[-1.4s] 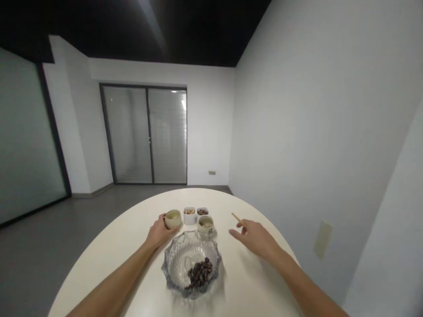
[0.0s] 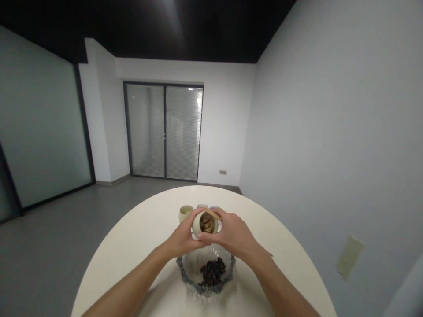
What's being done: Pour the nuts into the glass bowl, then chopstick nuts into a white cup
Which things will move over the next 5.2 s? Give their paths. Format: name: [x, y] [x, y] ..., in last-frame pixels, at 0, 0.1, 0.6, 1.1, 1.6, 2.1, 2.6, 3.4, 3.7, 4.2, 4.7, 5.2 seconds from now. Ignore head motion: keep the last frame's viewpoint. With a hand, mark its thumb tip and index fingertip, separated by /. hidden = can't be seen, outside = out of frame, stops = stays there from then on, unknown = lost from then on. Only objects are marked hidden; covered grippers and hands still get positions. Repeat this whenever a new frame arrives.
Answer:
wooden chopsticks: [270, 255] [224, 211] [270, 222] [281, 224] [281, 221] [267, 211] [220, 205] [224, 204] [224, 203] [223, 212] [262, 224] [264, 226]
green ceramic cup: [206, 225] [204, 228] [209, 242] [221, 249] [219, 229] [191, 206] [179, 218] [182, 228] [188, 228] stops
white square cup: [214, 208] [214, 208] [214, 208] [214, 208] [214, 208] [214, 208] [216, 213] [218, 213] [214, 214] [202, 225] [203, 255] [202, 243]
left hand: [211, 241]/[208, 210] [207, 244]/[208, 212] [202, 255]/[216, 235] [209, 243]/[230, 246] [206, 230]/[224, 224] [196, 211]/[188, 194] [186, 230]/[181, 209] [186, 238]/[186, 218] [186, 236]/[183, 210] [203, 240]/[204, 218] [195, 248]/[213, 249] [196, 239]/[210, 237]
right hand: [201, 232]/[205, 214] [209, 216]/[212, 212] [280, 212]/[258, 216] [299, 211]/[274, 218] [302, 210]/[277, 215] [264, 197]/[252, 206] [214, 222]/[218, 206] [218, 220]/[221, 208] [213, 222]/[215, 206] [210, 229]/[213, 214] [242, 206]/[240, 209] [243, 206]/[241, 210]

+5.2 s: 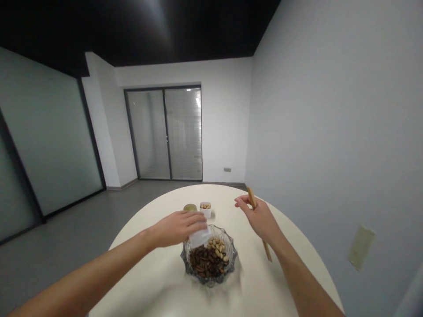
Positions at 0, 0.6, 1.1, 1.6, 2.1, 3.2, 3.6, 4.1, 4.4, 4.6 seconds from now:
wooden chopsticks: [258, 217] [235, 207] [237, 207] [250, 213] hidden [246, 248] [248, 206] [214, 198] [209, 200] [215, 197]
white square cup: [200, 236] [205, 225] [200, 246] [192, 217] [199, 222] [198, 226] [201, 208] [196, 202] [198, 207] [201, 207]
left hand: [194, 233]/[207, 231] [199, 224]/[209, 222] [193, 252]/[207, 260] [189, 226]/[192, 206] [198, 228]/[199, 210] [191, 226]/[200, 226] [199, 218]/[198, 201] [197, 210]/[195, 198] [197, 216]/[196, 202] [199, 218]/[198, 199]
right hand: [236, 198]/[236, 203] [222, 210]/[219, 212] [223, 209]/[220, 211] [245, 191]/[236, 209] unknown

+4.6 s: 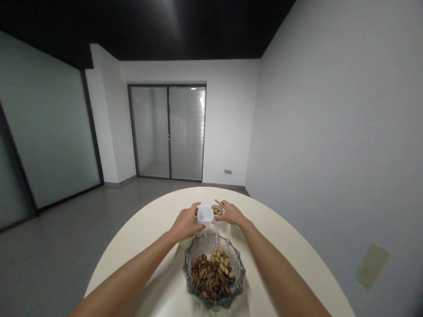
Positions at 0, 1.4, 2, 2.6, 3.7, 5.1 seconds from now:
wooden chopsticks: [219, 203] [231, 220] [231, 230] [233, 226] [217, 204] [233, 216]
green ceramic cup: [198, 262] [198, 262] [198, 262] [198, 262] [189, 238] [199, 229]
white square cup: [205, 215] [227, 229] stops
white square cup: [217, 211] [207, 250] [202, 242] [213, 241] [211, 215] [217, 214]
left hand: [203, 227]/[202, 205] [196, 256]/[207, 234] [190, 240]/[207, 232] [202, 233]/[215, 233] [191, 211]/[191, 209] [196, 208]/[200, 209]
right hand: [217, 219]/[219, 207] [221, 236]/[220, 227] [223, 240]/[221, 236] [227, 230]/[224, 235] [209, 219]/[212, 208] [223, 229]/[230, 220]

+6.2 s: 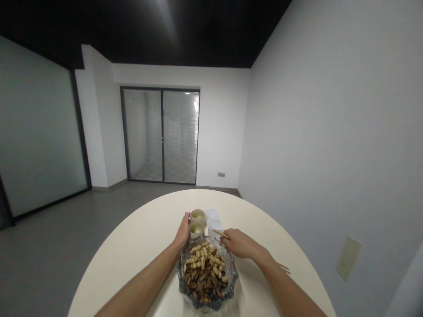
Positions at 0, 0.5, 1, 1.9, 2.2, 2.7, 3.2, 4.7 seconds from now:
wooden chopsticks: [223, 235] [223, 233] [234, 250] [215, 268] stops
right hand: [224, 240]/[223, 249] [223, 235]/[222, 237] [232, 269]/[225, 252] outside/[205, 275] outside/[209, 264] [215, 205]/[212, 208] [214, 211]/[214, 221] [226, 236]/[226, 226]

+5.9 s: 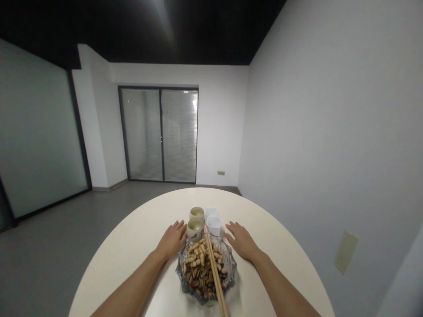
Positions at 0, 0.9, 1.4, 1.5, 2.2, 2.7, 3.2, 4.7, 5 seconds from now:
wooden chopsticks: [214, 269] [214, 268] [216, 267] [216, 267] [245, 223] [247, 224] [244, 228] [245, 217] [236, 226]
right hand: [226, 234]/[226, 226] [217, 255]/[208, 257] [216, 263]/[207, 265] [217, 264]/[208, 265] [236, 221]/[238, 225] [237, 225]/[236, 229] [236, 228]/[234, 230] [237, 214]/[237, 218] [225, 226]/[228, 233]

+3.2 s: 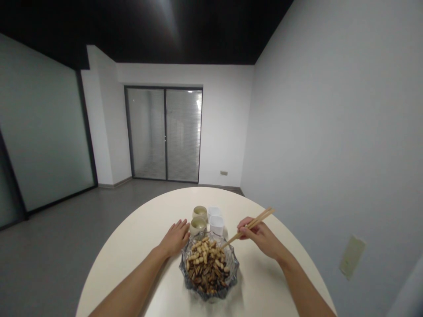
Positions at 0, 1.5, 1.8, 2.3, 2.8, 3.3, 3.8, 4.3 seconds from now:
wooden chopsticks: [247, 228] [249, 218] [240, 226] [247, 234] [250, 236] [247, 234] [252, 228] [253, 227]
single brown nut: hidden hidden hidden hidden hidden [214, 246] [215, 229] [218, 226]
right hand: [240, 227]/[238, 229] [241, 214]/[240, 218] [230, 225]/[231, 232] [243, 218]/[240, 237] [240, 224]/[235, 240] [239, 224]/[233, 238] [251, 215]/[240, 226] [251, 214]/[241, 224]

